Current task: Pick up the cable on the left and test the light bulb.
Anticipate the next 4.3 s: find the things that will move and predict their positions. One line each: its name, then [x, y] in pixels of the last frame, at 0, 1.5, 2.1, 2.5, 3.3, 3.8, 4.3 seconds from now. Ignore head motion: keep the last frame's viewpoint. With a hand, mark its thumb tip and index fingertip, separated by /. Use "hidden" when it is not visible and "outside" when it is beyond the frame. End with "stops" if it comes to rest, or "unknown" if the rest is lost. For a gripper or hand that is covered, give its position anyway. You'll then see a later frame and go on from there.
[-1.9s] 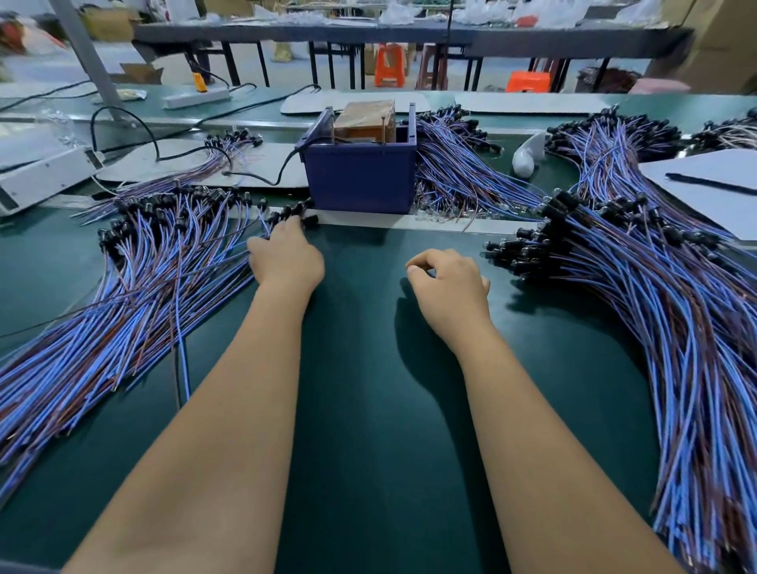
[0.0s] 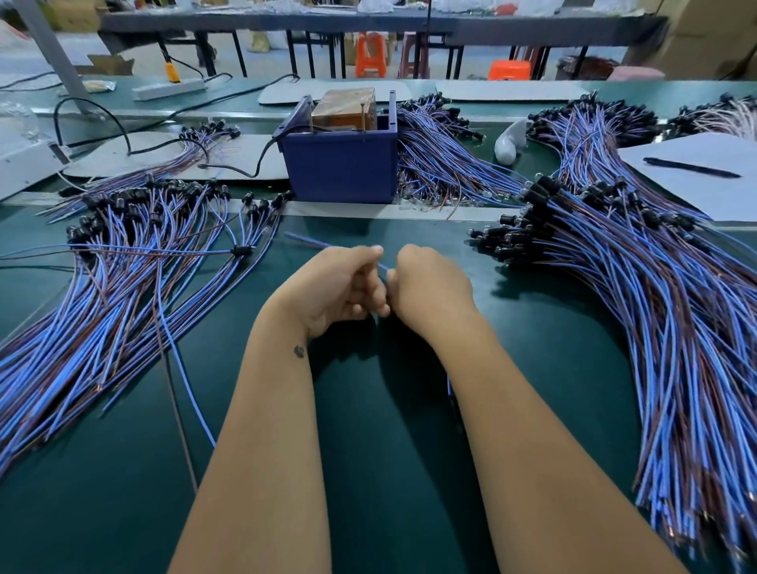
blue and brown cable with bulb: [384, 270] [370, 253] [392, 255] [393, 254] [396, 248] stops
left hand: [376, 249]/[374, 283] [363, 225]/[367, 232] [323, 231]/[337, 219] [316, 220]/[329, 215] [303, 239]/[312, 214] [309, 224]/[311, 204] [315, 225]/[318, 209]
right hand: [393, 267]/[401, 278] [371, 243]/[360, 256] [394, 232]/[383, 238] [393, 232]/[381, 239] [397, 232]/[385, 243] [396, 233]/[385, 242] [402, 232]/[389, 239]

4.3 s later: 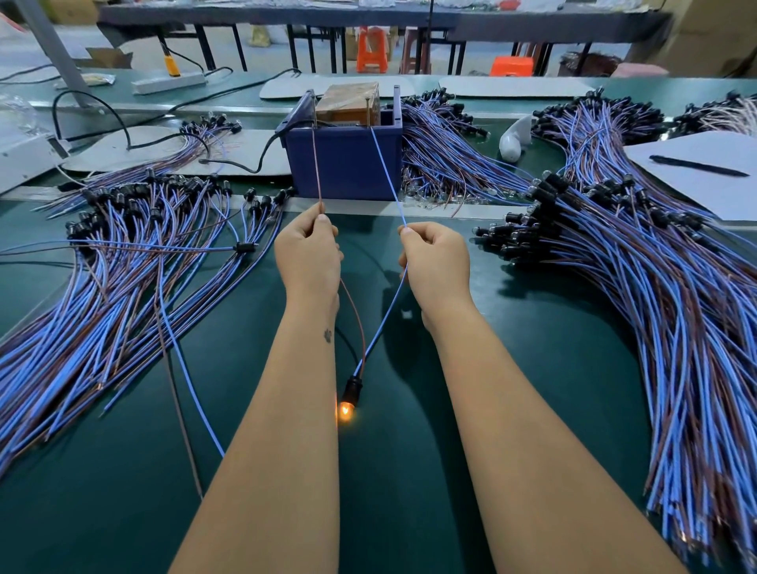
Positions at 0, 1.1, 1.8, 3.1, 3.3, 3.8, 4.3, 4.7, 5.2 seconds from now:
blue and brown cable with bulb: [406, 246] [404, 246] [402, 245] [400, 244] [406, 245] [379, 248] [362, 231] [422, 262] [661, 320]
left hand: [318, 222]/[322, 205] [324, 221]/[327, 204] [325, 222]/[330, 204] [326, 222]/[333, 205] [335, 220]/[348, 209] [365, 216]/[376, 225] [337, 220]/[343, 221] [411, 240]/[414, 242] [584, 366]/[615, 359]
right hand: [407, 229]/[394, 236] [404, 228]/[393, 230] [404, 228]/[393, 228] [401, 230]/[390, 225] [405, 225]/[393, 222] [378, 229]/[364, 237] [426, 213]/[402, 219] [480, 210]/[457, 224] [640, 200]/[621, 218]

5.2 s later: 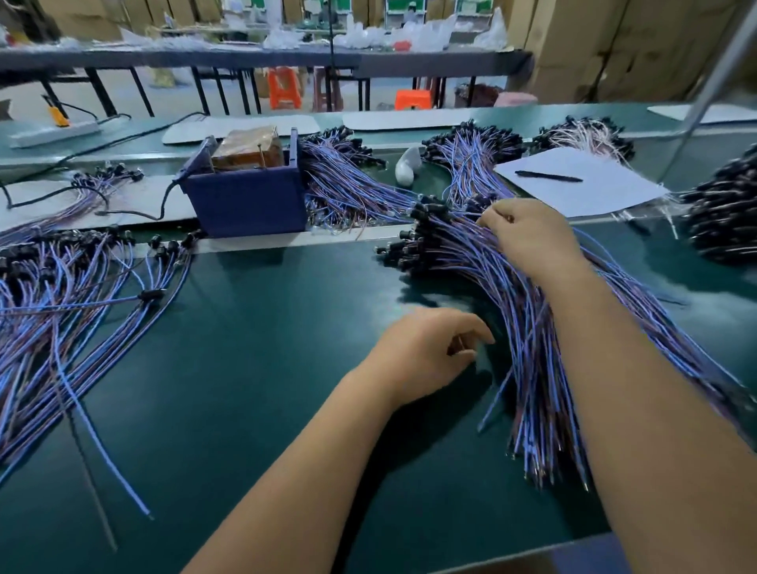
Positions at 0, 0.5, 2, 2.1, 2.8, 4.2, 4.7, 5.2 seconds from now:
blue and brown cable with bulb: [41, 309] [41, 309] [313, 251] [309, 259] [288, 269] stops
left hand: [465, 349]/[485, 339] [247, 288]/[245, 269] [324, 265]/[314, 307] [278, 253]/[294, 280] [258, 259]/[269, 259] [231, 257]/[247, 268] [182, 263]/[197, 265] [164, 264]/[180, 266]
right hand: [485, 211]/[478, 227] [314, 252]/[311, 235] [331, 247]/[318, 244] [318, 249]/[306, 249] [295, 261]/[292, 269] [293, 268]/[289, 274] [292, 268]/[282, 269] [291, 275]/[279, 275]

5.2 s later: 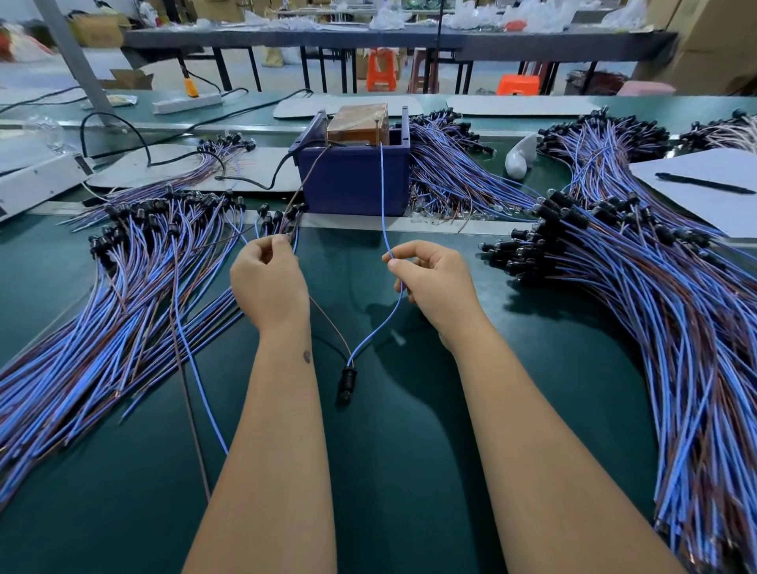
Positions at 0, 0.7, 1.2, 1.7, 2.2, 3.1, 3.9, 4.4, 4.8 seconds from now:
blue and brown cable with bulb: [394, 260] [393, 261] [392, 261] [394, 262] [396, 260] [373, 236] [572, 300] [695, 328] hidden
left hand: [274, 235]/[288, 239] [267, 234]/[281, 239] [274, 228]/[289, 234] [277, 230]/[289, 233] [278, 231]/[291, 236] [351, 233]/[347, 237] [471, 317]/[531, 310] [427, 288]/[460, 275] [301, 271]/[290, 245]
right hand: [394, 263]/[383, 262] [395, 266]/[384, 265] [394, 267]/[384, 266] [395, 266]/[385, 270] [397, 264]/[388, 266] [391, 242]/[386, 211] [564, 225]/[553, 240] [630, 242]/[631, 234] [404, 253]/[406, 226]

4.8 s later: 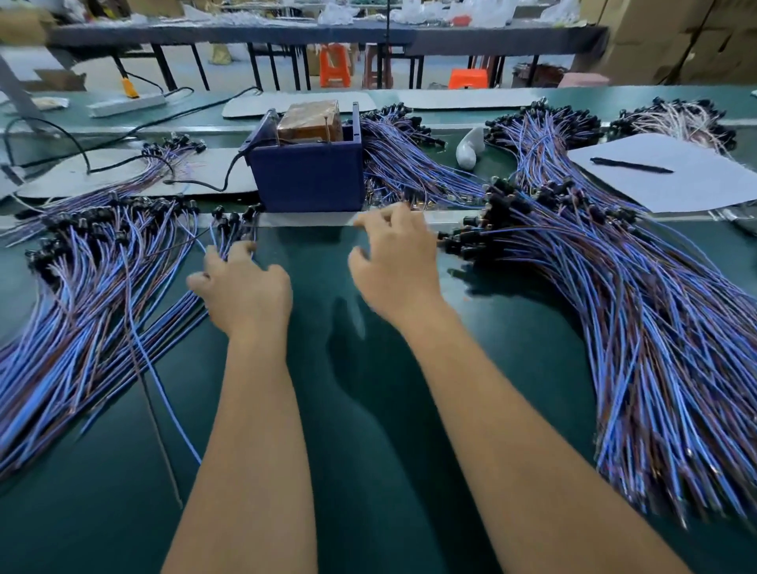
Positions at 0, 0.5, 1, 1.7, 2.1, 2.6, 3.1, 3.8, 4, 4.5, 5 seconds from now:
blue and brown cable with bulb: hidden hidden hidden hidden hidden [204, 305] [203, 275] [292, 299] [309, 280] [370, 253] [314, 281]
left hand: [259, 270]/[245, 245] [267, 271]/[253, 259] [250, 253]/[246, 260] [247, 247]/[240, 249] [244, 253]/[218, 238] [235, 232]/[239, 236] [237, 214]/[243, 207] [344, 259]/[358, 258] [261, 263]/[257, 263] [298, 244]/[314, 258] [315, 250]/[318, 240]
right hand: [359, 245]/[359, 219] [332, 275]/[327, 268] [343, 267]/[329, 270] [344, 265]/[329, 271] [344, 265]/[328, 270] [342, 263]/[327, 270] [344, 262]/[329, 269] [362, 262]/[344, 249] [365, 265]/[356, 266] [377, 258]/[373, 254] [341, 250]/[334, 272]

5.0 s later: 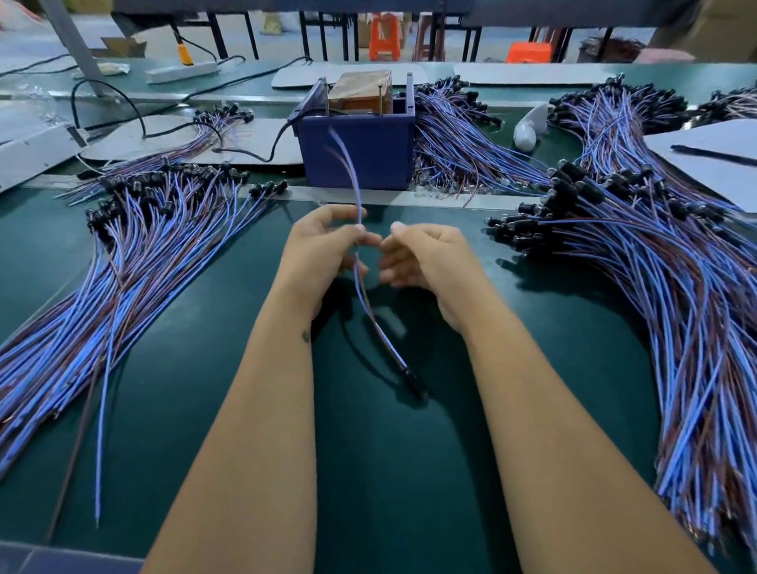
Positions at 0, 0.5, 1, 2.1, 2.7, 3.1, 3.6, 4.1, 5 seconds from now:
blue and brown cable with bulb: [357, 260] [406, 249] [444, 256] [422, 232] [425, 232] [422, 231] [421, 232] [424, 229] [370, 206]
left hand: [361, 228]/[366, 217] [402, 255]/[406, 256] [324, 222]/[329, 211] [310, 206]/[329, 199] [306, 205]/[323, 195] [309, 202]/[324, 192] [320, 200]/[331, 189] [321, 200]/[330, 188] [330, 183]/[339, 181]
right hand: [389, 230]/[380, 253] [407, 227]/[402, 232] [444, 216]/[439, 224] [431, 211]/[413, 195] [432, 214]/[414, 194] [426, 210]/[409, 194] [426, 212]/[410, 195] [432, 214]/[415, 196] [384, 232]/[365, 203]

